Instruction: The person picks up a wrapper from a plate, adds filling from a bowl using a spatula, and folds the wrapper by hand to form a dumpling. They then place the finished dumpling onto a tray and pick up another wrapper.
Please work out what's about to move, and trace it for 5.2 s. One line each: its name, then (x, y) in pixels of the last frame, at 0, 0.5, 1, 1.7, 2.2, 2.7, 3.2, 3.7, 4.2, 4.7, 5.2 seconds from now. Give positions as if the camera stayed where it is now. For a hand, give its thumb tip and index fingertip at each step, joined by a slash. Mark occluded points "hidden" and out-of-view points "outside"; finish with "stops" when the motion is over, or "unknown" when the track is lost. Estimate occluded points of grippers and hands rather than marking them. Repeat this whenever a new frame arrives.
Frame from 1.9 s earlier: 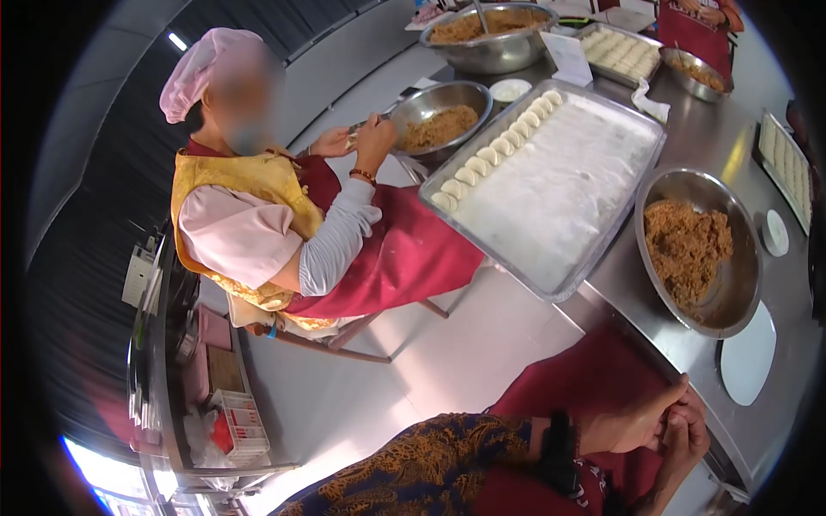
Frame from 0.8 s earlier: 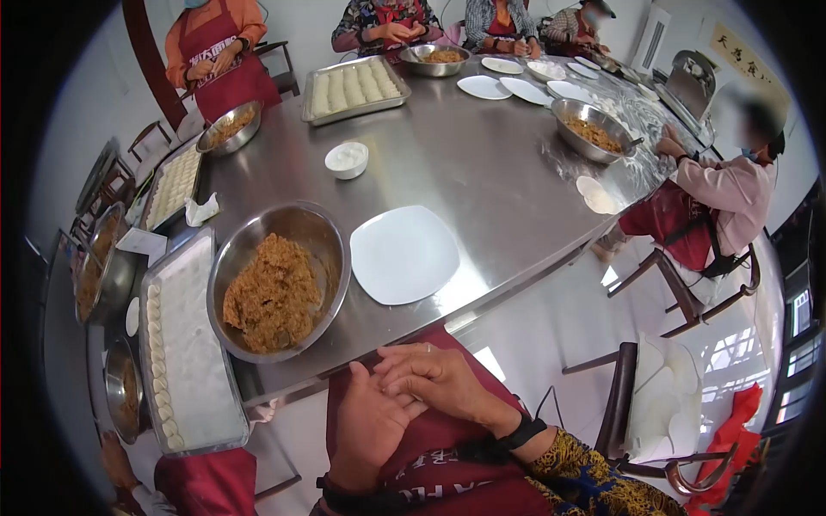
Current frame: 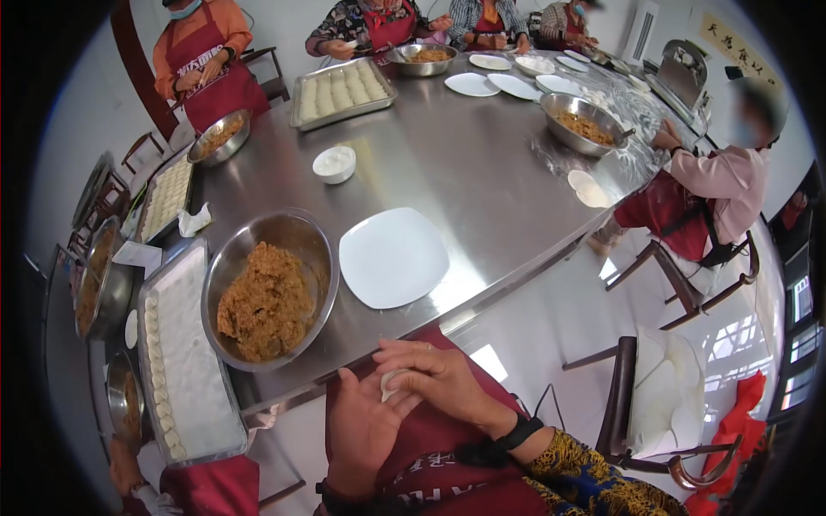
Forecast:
folded white dumpling: (392, 383) (396, 379) (401, 376) (391, 376) (391, 382) (387, 385) (384, 387) (363, 379) (323, 349) (333, 344) (333, 344)
left hand: (338, 367)/(389, 360) (344, 368)/(388, 353) (341, 374)/(382, 354) (338, 377)/(369, 353) (338, 373)/(382, 358) (336, 374)/(377, 363) (339, 371)/(375, 364) (323, 364)/(366, 355) (340, 364)/(383, 362) (388, 355)/(408, 355) (397, 311)/(406, 307)
right hand: (395, 379)/(386, 373) (395, 381)/(383, 365) (387, 387)/(381, 371) (398, 380)/(397, 363) (386, 395)/(380, 384) (383, 401)/(376, 395) (381, 408)/(370, 404) (351, 368)/(348, 367) (326, 339)/(325, 336) (461, 241)/(458, 233) (451, 231)/(450, 232)

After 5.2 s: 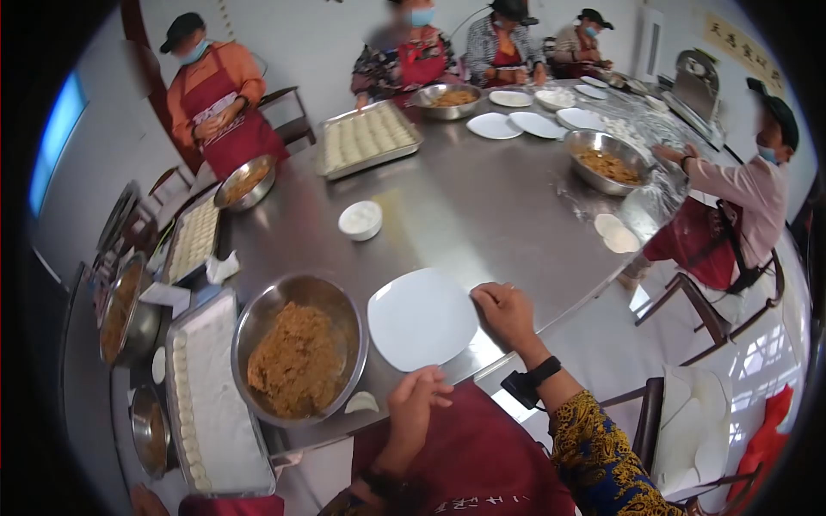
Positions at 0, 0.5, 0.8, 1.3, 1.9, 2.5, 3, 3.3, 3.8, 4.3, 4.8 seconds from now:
left hand: (425, 375)/(434, 369) (446, 360)/(453, 355) (446, 359)/(454, 357) (442, 358)/(450, 356) (435, 361)/(433, 360) (443, 357)/(451, 355) stops
right hand: (478, 294)/(478, 293) (474, 294)/(472, 291) (475, 294)/(473, 292) (478, 294)/(476, 291) (388, 310)/(396, 258) (462, 296)/(470, 277) (454, 303)/(457, 286) (449, 305)/(449, 286) (447, 309)/(449, 286) (451, 306)/(454, 286) (414, 320)/(415, 286)

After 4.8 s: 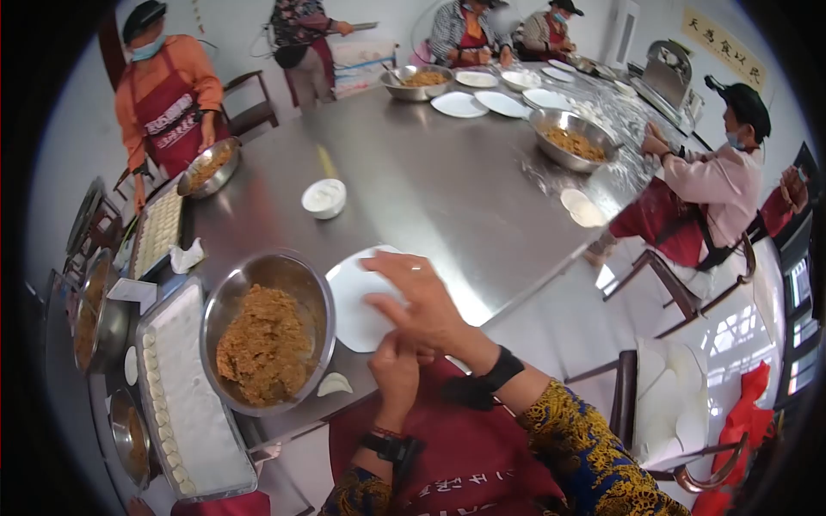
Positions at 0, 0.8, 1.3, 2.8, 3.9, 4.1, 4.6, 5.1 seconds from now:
white rounded square plate: hidden hidden (553, 80) (591, 109) (574, 78) (514, 110) (369, 198) (392, 159)
pile of dumpling wrappers: hidden hidden hidden (587, 134) (577, 100) (522, 177) (370, 275) (359, 297)
left hand: (408, 332)/(415, 328) (408, 344)/(417, 342) (418, 332)/(426, 330) (490, 235)/(488, 246) (505, 206)/(497, 210) (504, 198)/(481, 182) (426, 256)/(412, 229) (380, 295)/(369, 270)
right hand: (382, 294)/(381, 258) (468, 266)/(478, 240) (469, 259)/(475, 238) (614, 149)/(612, 156) (605, 104)/(600, 109) (567, 167)/(561, 168) (431, 247)/(435, 252) (460, 218)/(462, 224)

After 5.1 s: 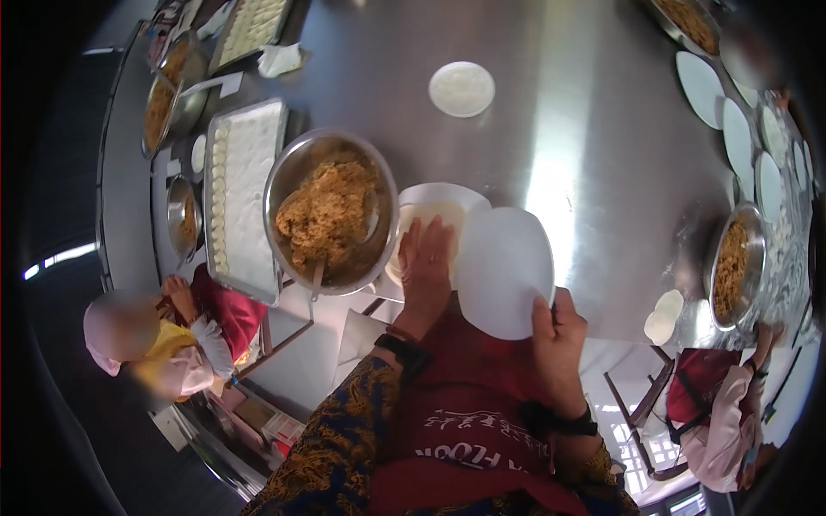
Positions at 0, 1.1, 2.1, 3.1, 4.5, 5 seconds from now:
white rounded square plate: (505, 272) (778, 286) hidden hidden hidden hidden
pile of dumpling wrappers: (430, 230) (430, 247) stops
left hand: (441, 257)/(449, 229) (590, 316)/(599, 289) (472, 379)/(487, 367) (420, 343)/(427, 332) (345, 321)/(358, 320) (337, 313)/(349, 314)
right hand: (540, 299)/(539, 300) (759, 305)/(756, 297) (592, 370)/(590, 364) (507, 295)/(502, 290) (472, 396)/(474, 392) (445, 445)/(443, 444)

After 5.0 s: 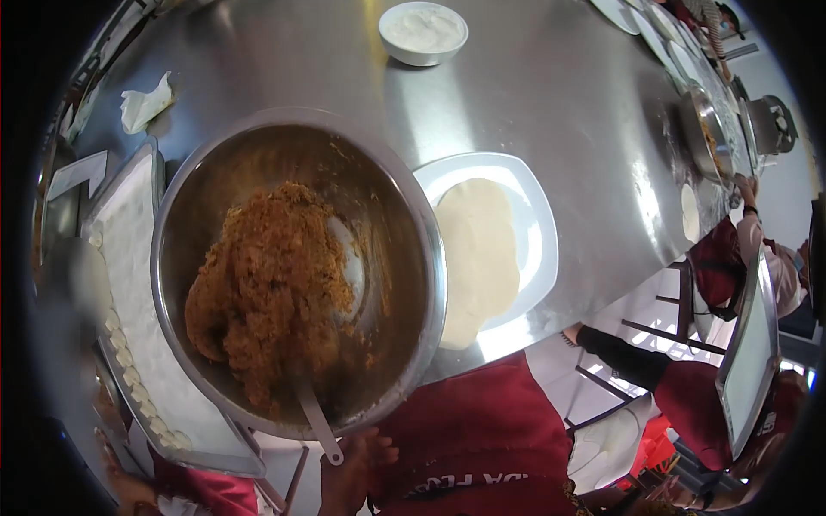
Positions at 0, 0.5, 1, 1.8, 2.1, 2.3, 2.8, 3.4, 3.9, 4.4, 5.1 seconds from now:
folded white dumpling: (392, 373) (392, 373) (392, 373) (392, 373) (392, 373) (392, 373) (376, 381) (397, 405) (622, 274) (607, 290) (608, 298)
single round dumpling wrapper: hidden hidden hidden (466, 301) (436, 427) (422, 452) (375, 456) (383, 458) (406, 442) (421, 435) (373, 469)
left hand: (359, 440)/(372, 430) (373, 445)/(384, 436) (420, 457)/(434, 435) (412, 420)/(441, 401) (404, 407)/(445, 391) (406, 433)/(426, 413) (357, 454)/(372, 429) (371, 454)/(384, 431) (396, 436)/(407, 414) (414, 428)/(423, 406) (350, 468)/(372, 441)
right hand: (579, 484)/(573, 485) (581, 455)/(575, 450) (520, 397)/(517, 367) (464, 319)/(461, 304) (460, 447)/(461, 442) (450, 461)/(452, 455) (382, 388)/(381, 376) (403, 405)/(390, 395) (634, 266)/(628, 257) (613, 282)/(606, 276) (453, 427)/(460, 401)

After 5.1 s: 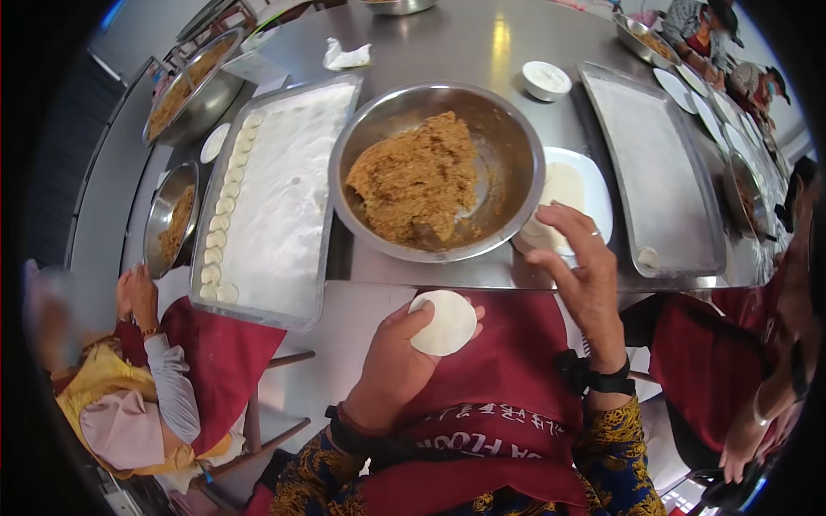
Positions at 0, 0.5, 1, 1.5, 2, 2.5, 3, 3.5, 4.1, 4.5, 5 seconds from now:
single round dumpling wrapper: (441, 322) (402, 317) (397, 303) (398, 294) (398, 291) (391, 286) (392, 293) (390, 298) (395, 305) (395, 297) (401, 284)
flat metal filling spatula: (430, 241) (421, 239) (448, 193) (432, 216) (452, 230) (477, 233) (418, 306) (429, 320) (419, 312) (483, 247) (457, 231)
dollop of brown filling: hidden hidden hidden hidden hidden (430, 236) (381, 287) (375, 296) (385, 308) (394, 295) (398, 281)
left hand: (427, 303)/(453, 296) (384, 300)/(416, 288) (375, 285)/(407, 277) (373, 276)/(406, 267) (373, 271)/(406, 262) (359, 266)/(399, 256) (351, 272)/(400, 264) (348, 280)/(390, 271) (351, 285)/(394, 274) (354, 278)/(396, 268) (359, 264)/(398, 252)
right hand: (536, 254)/(548, 216) (425, 253)/(426, 233) (470, 191)/(465, 186) (455, 217)/(446, 209) (463, 225)/(453, 225) (511, 221)/(486, 218) (439, 363)/(434, 341) (459, 390)/(459, 364) (449, 374)/(447, 349) (493, 305)/(486, 290) (470, 232)/(466, 227)

